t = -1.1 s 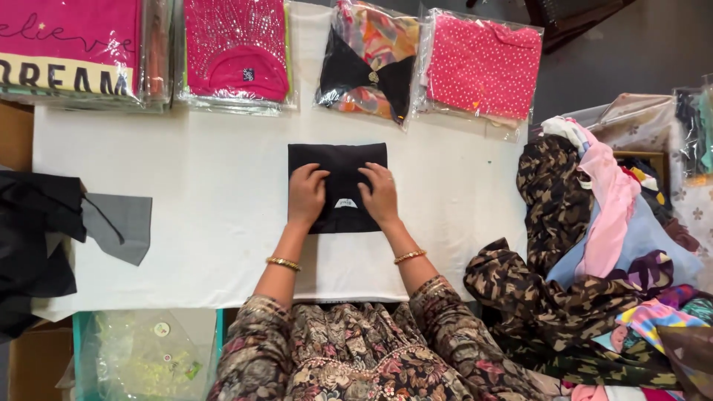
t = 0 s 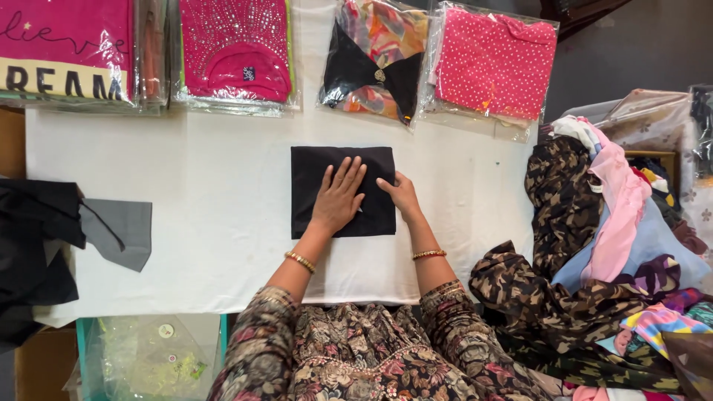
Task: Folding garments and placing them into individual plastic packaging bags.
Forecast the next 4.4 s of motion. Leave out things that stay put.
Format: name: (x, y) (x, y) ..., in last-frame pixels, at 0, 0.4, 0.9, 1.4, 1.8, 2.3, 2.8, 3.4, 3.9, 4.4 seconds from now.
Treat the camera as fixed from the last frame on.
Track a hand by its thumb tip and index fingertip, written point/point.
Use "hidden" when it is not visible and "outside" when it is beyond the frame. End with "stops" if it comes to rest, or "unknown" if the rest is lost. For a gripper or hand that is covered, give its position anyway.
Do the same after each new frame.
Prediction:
clear plastic packaging bag: (158, 356) (158, 356) (158, 356) (158, 356) (158, 356) (158, 356) (158, 356) (173, 356) (172, 359) (181, 354)
left hand: (358, 192)/(357, 165) (363, 185)/(362, 156) (342, 170)/(338, 141) (339, 174)/(333, 143) (319, 249)/(311, 222) (198, 294)/(168, 298) (246, 315)/(215, 320) (203, 327)/(176, 336) (218, 283)/(213, 286) (211, 301)/(216, 302)
right hand: (377, 181)/(378, 176) (380, 174)/(388, 162) (358, 167)/(373, 139) (359, 168)/(376, 140) (396, 235)/(408, 211) (427, 226)/(440, 207) (432, 230)/(441, 208) (433, 230)/(439, 207) (434, 224)/(439, 204) (437, 224)/(443, 204)

